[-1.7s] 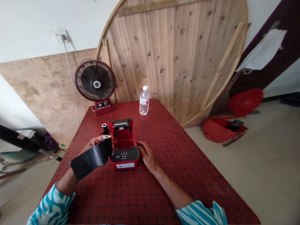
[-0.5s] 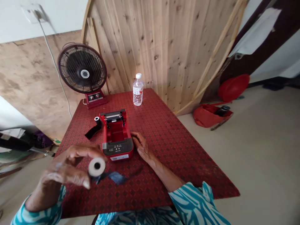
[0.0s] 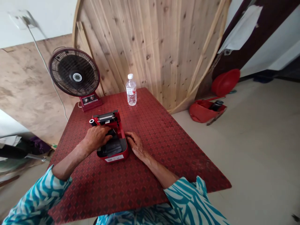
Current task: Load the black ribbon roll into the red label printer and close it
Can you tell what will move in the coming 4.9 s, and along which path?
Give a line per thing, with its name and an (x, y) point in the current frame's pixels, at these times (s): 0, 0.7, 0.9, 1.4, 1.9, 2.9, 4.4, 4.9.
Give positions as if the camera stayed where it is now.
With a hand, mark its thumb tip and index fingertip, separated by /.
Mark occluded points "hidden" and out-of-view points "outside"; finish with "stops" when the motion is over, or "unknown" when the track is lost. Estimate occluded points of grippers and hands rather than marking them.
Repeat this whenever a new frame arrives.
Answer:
left hand: (110, 136)/(111, 131) (112, 135)/(115, 133) (109, 142)/(110, 137) (108, 146)/(110, 148) (108, 147)/(110, 148) (108, 145)/(110, 146) (106, 162)/(115, 157) (108, 163)/(114, 159)
right hand: (128, 137)/(123, 135) (128, 138)/(123, 135) (128, 138)/(123, 135) (128, 138)/(123, 135) (130, 136)/(126, 133) (117, 144)/(115, 146) (119, 113)/(116, 114) (123, 130)/(118, 133)

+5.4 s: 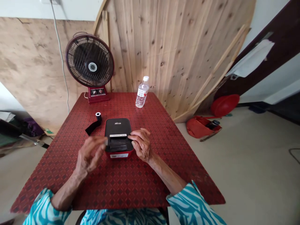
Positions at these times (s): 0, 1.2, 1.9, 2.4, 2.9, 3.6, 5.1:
black ribbon roll: (118, 133) (118, 133) (118, 133) (118, 130) (119, 131) (81, 109) (86, 121)
black ribbon roll: (98, 116) (98, 116) (98, 116) (98, 116) (98, 116) (98, 116) (117, 130)
left hand: (105, 146)/(108, 140) (106, 139)/(107, 129) (106, 140)/(107, 129) (113, 126)/(120, 124) (117, 132)/(122, 129) (84, 113)/(83, 106) (117, 134)/(118, 126)
right hand: (133, 141)/(127, 139) (134, 137)/(130, 131) stops

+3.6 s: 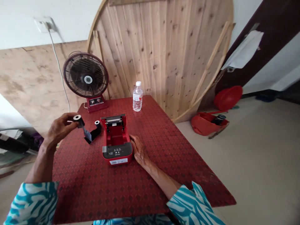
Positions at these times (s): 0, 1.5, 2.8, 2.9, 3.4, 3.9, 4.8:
black ribbon roll: (79, 121) (86, 131) stops
black ribbon roll: (98, 124) (114, 136) (118, 138) (117, 136) (118, 137) (117, 140) (117, 140)
left hand: (82, 123)/(81, 117) (113, 140)/(114, 133) (115, 143)/(120, 135) (115, 139)/(118, 133) (114, 139)/(120, 136) (116, 151)/(117, 143) (115, 163)/(118, 154)
right hand: (132, 141)/(127, 135) (131, 140)/(126, 135) (131, 141)/(126, 135) (131, 141)/(126, 135) (131, 141)/(126, 135) (131, 141)/(127, 136) (129, 121)/(126, 116)

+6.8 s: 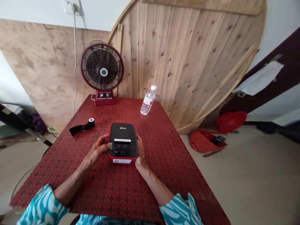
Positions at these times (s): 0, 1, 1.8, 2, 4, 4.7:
black ribbon roll: (91, 122) (91, 122) (91, 122) (91, 122) (100, 133) (122, 135)
black ribbon roll: (123, 139) (123, 139) (124, 138) (124, 139) (108, 120) (108, 120)
left hand: (111, 144)/(111, 135) (110, 144)/(111, 134) (124, 140)/(126, 141) (124, 142)/(130, 139) (102, 134)/(106, 130) (119, 134)/(126, 131)

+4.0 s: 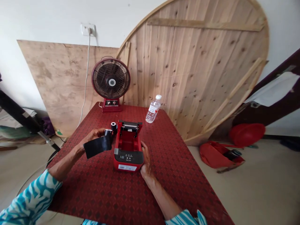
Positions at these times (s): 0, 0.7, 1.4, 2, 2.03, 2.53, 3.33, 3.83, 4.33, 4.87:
black ribbon roll: (108, 137) (128, 141) (127, 143) (131, 144) (131, 144) (131, 146) hidden hidden hidden (128, 146)
left hand: (110, 138)/(113, 136) (125, 140)/(132, 137) (126, 142)/(128, 143) (128, 152)/(130, 151) (128, 151)/(130, 151) (127, 159)/(127, 161) (124, 167)/(129, 161) (120, 141)/(118, 136) (116, 145)/(118, 138) (116, 150)/(118, 138)

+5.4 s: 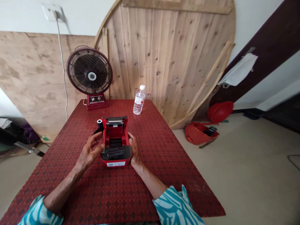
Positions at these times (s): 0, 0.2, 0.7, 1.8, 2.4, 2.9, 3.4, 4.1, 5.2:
black ribbon roll: (115, 142) (117, 141) (119, 140) (91, 126) stops
black ribbon roll: (100, 124) (100, 124) (100, 124) (100, 124) (104, 135) (119, 136) (116, 139) (117, 140) hidden
left hand: (103, 143)/(103, 133) (116, 139)/(120, 140) (116, 143)/(123, 140) (99, 125)/(102, 121) (102, 136)/(105, 131) (119, 140)/(119, 135) (118, 140)/(120, 139) (118, 153)/(120, 153) (104, 153)/(107, 146)

